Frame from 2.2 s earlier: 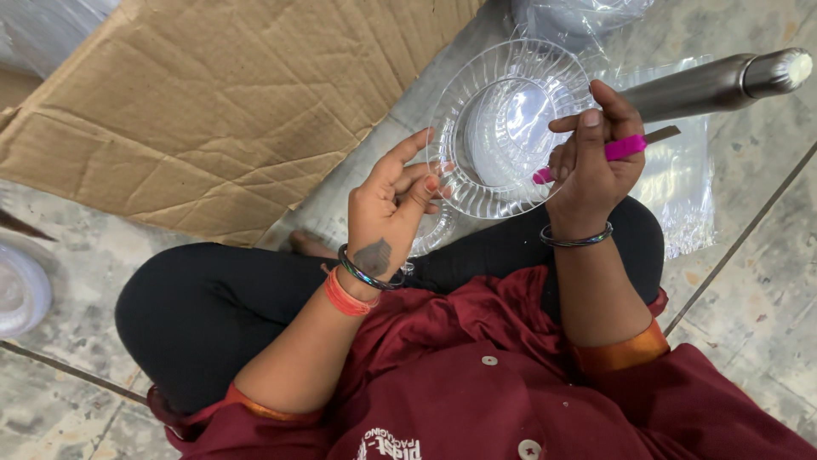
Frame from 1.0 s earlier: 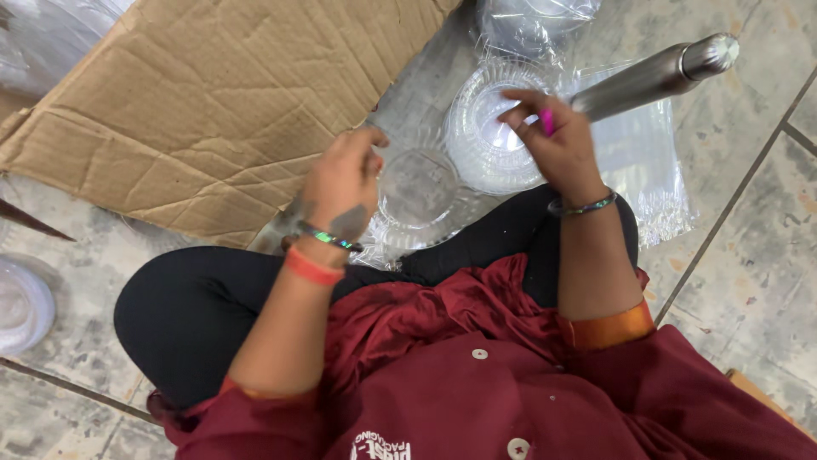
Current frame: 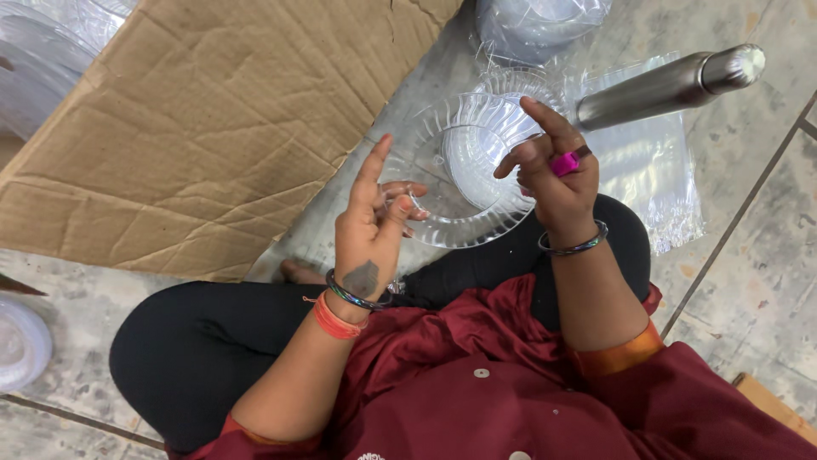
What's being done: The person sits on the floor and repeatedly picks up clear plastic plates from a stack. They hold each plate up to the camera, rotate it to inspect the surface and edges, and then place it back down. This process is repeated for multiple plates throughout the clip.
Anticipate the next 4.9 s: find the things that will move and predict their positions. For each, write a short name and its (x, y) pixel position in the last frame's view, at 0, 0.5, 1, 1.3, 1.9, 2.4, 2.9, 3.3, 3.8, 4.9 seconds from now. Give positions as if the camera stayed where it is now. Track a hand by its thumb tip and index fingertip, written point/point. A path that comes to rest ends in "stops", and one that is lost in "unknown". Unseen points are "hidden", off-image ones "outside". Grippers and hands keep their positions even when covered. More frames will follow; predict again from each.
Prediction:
clear fluted plastic plate: (465, 170) (417, 233) (408, 250) (406, 254) (416, 251) (408, 241) (410, 242) (408, 235) (397, 186) hidden
pink utility knife: (566, 164) (516, 196) (498, 221) (494, 216) (499, 212) (498, 208) (498, 209) (504, 212) (497, 197) (429, 248)
stack of clear plastic plates: (504, 143) (504, 143) (504, 143) (504, 143) (504, 143) (504, 143) (504, 143) (504, 143) (504, 143) (485, 135)
left hand: (406, 194)/(385, 143) (352, 185)/(352, 151) (361, 189)/(373, 173) (361, 192)/(374, 181) (369, 192)/(379, 164) (350, 186)/(363, 176) (356, 189)/(367, 180) (349, 181)/(361, 160) (334, 161)/(328, 136) (429, 114)/(420, 69)
right hand: (522, 149)/(527, 102) (514, 219)/(493, 205) (512, 331)/(479, 223) (509, 337)/(478, 218) (510, 328)/(486, 210) (504, 311)/(488, 208) (498, 316)/(488, 204) (492, 300)/(493, 194) (480, 228)/(490, 201) (530, 90)/(570, 84)

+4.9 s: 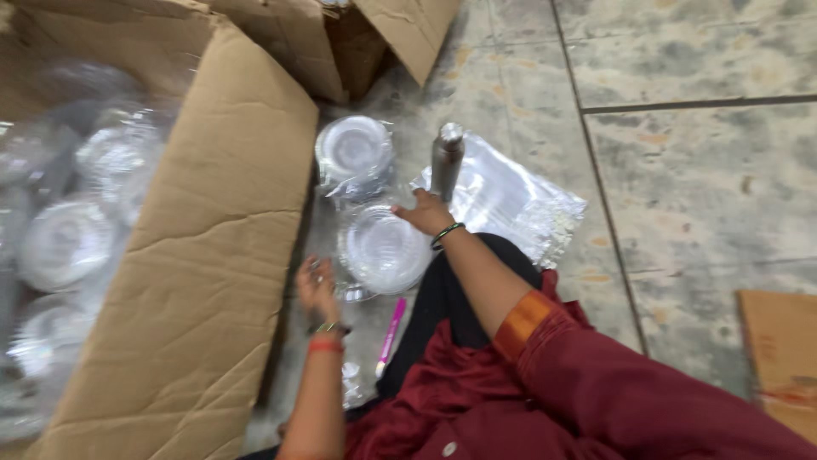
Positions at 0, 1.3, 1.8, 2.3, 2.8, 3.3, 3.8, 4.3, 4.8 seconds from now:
stack of clear plastic plates: (386, 247) (360, 305) (370, 302) (364, 299) (358, 298) (332, 306) (355, 313) (369, 313) (343, 306)
left hand: (327, 259)/(308, 237) (351, 318)/(325, 313) (368, 321)/(333, 324) (370, 321)/(339, 333) (355, 315)/(312, 314) (351, 323)/(296, 303) (383, 323)/(317, 300) (406, 332)/(334, 290) (385, 318)/(317, 297)
right hand: (383, 206)/(415, 186) (348, 274)/(353, 262) (355, 286)/(357, 258) (351, 282)/(367, 243) (331, 271)/(357, 255) (327, 274)/(332, 275) (349, 302)/(344, 282) (359, 284)/(368, 295) (354, 305)/(341, 291)

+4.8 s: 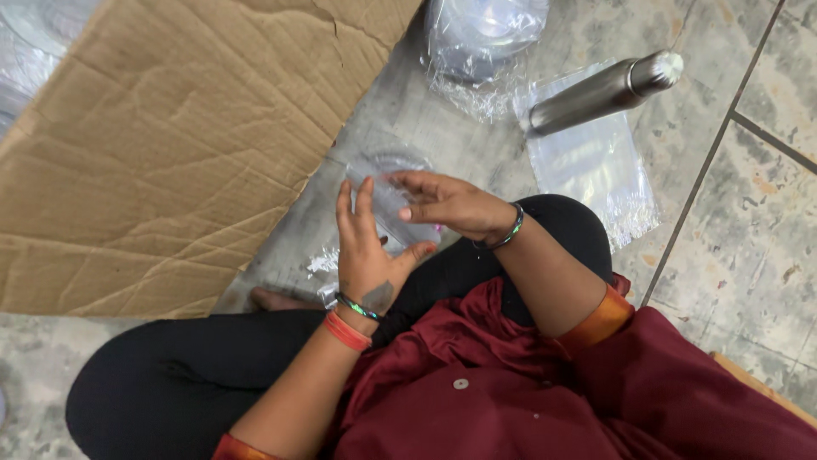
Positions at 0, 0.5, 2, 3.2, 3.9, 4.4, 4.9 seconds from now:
left hand: (435, 245)/(363, 178) (439, 245)/(376, 173) (449, 255)/(382, 170) (445, 251)/(379, 176) (435, 253)/(380, 177) (428, 246)/(374, 168) (422, 234)/(365, 165)
right hand: (405, 212)/(384, 180) (420, 215)/(399, 189) (425, 225)/(419, 199) (427, 222)/(420, 199) (434, 221)/(426, 200) (411, 215)/(409, 194) (402, 206)/(399, 180)

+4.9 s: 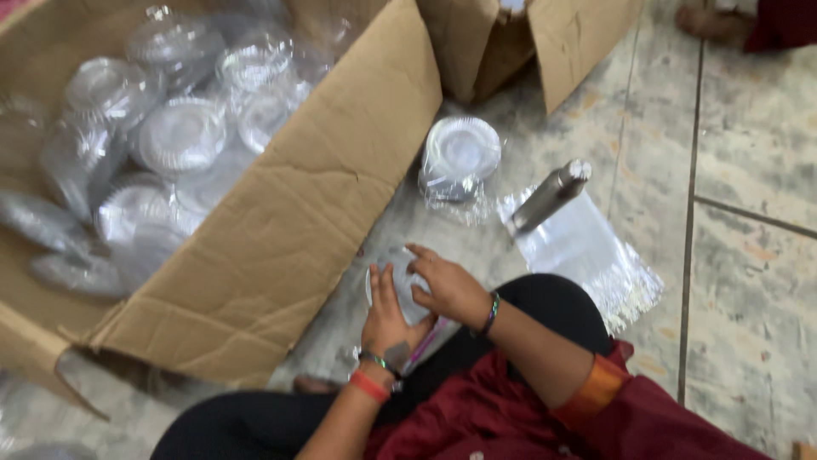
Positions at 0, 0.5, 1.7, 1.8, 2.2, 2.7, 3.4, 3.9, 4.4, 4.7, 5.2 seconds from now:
left hand: (434, 317)/(384, 264) (434, 314)/(384, 262) (442, 325)/(387, 262) (442, 328)/(388, 263) (443, 331)/(385, 261) (443, 332)/(385, 264) (444, 327)/(383, 261) (444, 323)/(386, 262) (441, 321)/(383, 263) (439, 321)/(382, 263) (434, 323)/(385, 267)
right hand: (413, 292)/(410, 273) (415, 291)/(412, 271) (418, 307)/(410, 279) (419, 307)/(412, 278) (421, 306)/(413, 278) (422, 306)/(413, 277) (420, 306)/(412, 278) (419, 307)/(410, 280) (415, 310)/(406, 284) (415, 312)/(407, 284) (407, 313)/(402, 259)

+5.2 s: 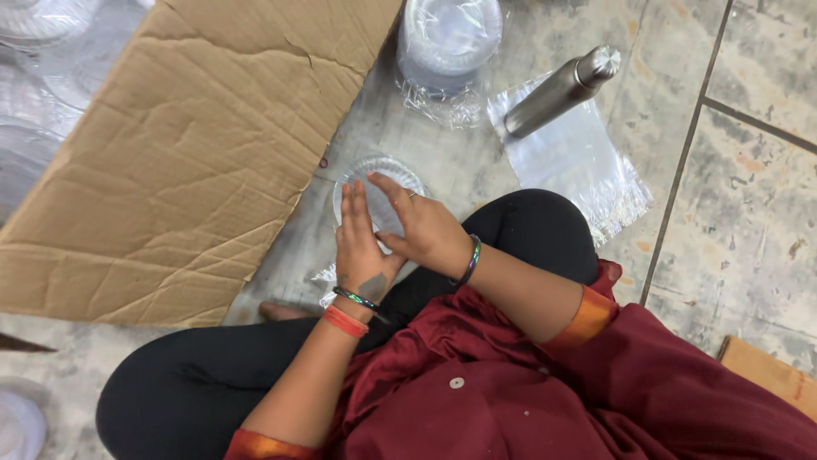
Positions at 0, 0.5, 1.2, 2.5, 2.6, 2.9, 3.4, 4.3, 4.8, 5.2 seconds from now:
stack of clear plastic plates: (379, 208) (393, 179) (365, 188) (388, 199) (381, 192) (351, 196) (353, 202) (357, 209) (358, 200) (361, 200)
left hand: (412, 245)/(354, 183) (383, 197)/(345, 173) (354, 203)/(319, 166) (379, 195)/(340, 178) (366, 193)/(329, 174) (333, 208)/(299, 188) (357, 225)/(321, 192) (396, 230)/(330, 180) (390, 223)/(340, 172) (394, 237)/(337, 177)
right hand: (382, 237)/(376, 174) (410, 183)/(420, 130) (395, 163)/(409, 114) (453, 156)/(487, 120) (423, 145)/(472, 106) (355, 176)/(380, 160) (353, 191)/(359, 176) (363, 199)/(352, 179) (373, 170)/(378, 197) (377, 208)/(379, 195)

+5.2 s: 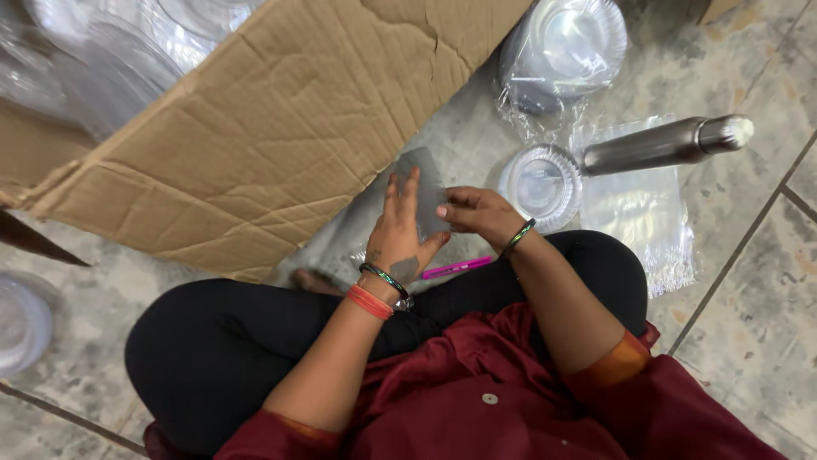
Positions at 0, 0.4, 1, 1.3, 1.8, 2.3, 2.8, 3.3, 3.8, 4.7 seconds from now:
thin stack of clear plastic plates: hidden hidden hidden hidden (448, 182) (545, 182) stops
left hand: (446, 240)/(410, 166) (447, 244)/(421, 170) (445, 241)/(436, 177) (445, 241)/(434, 176) (445, 236)/(424, 178) (447, 227)/(423, 169) (447, 226)/(424, 167) (448, 224)/(426, 166) (450, 227)/(427, 170) (444, 246)/(425, 171)
right hand: (438, 208)/(437, 192) (447, 218)/(444, 200) (448, 221)/(439, 199) (448, 220)/(438, 200) (460, 188)/(465, 164) (564, 170)/(565, 149) (522, 188)/(521, 169) (501, 208)/(523, 169) (434, 210)/(428, 192) (455, 221)/(449, 201)

